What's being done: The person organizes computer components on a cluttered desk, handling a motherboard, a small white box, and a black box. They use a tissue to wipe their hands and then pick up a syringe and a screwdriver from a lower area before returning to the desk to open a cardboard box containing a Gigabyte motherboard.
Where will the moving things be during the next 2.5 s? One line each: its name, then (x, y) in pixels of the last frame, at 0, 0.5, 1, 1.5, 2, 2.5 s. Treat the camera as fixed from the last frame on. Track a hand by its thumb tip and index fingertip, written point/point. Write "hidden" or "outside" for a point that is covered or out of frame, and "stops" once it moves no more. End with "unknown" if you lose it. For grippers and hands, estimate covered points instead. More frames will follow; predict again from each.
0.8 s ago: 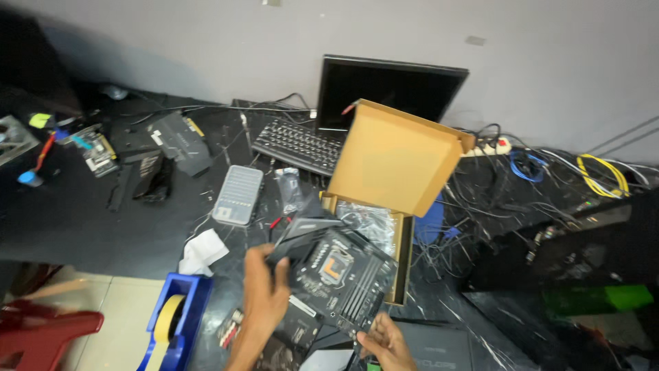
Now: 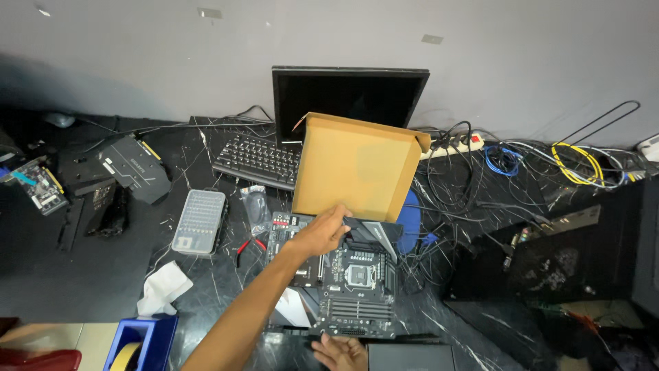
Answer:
black motherboard: (332, 276) (326, 272) (325, 273) (324, 271) (299, 286) (261, 346)
open cardboard box: (350, 196) (350, 196) (350, 196) (346, 193) (302, 197) (275, 246)
left hand: (341, 227)/(347, 219) (341, 226)/(341, 211) (271, 264)/(270, 258) (268, 259)/(261, 253) (232, 283)/(236, 272) (187, 345)/(184, 332)
right hand: (325, 334)/(332, 341) (324, 327)/(322, 333) (395, 291)/(389, 291) (374, 274)/(390, 256) (357, 276)/(368, 257) (322, 331)/(338, 314)

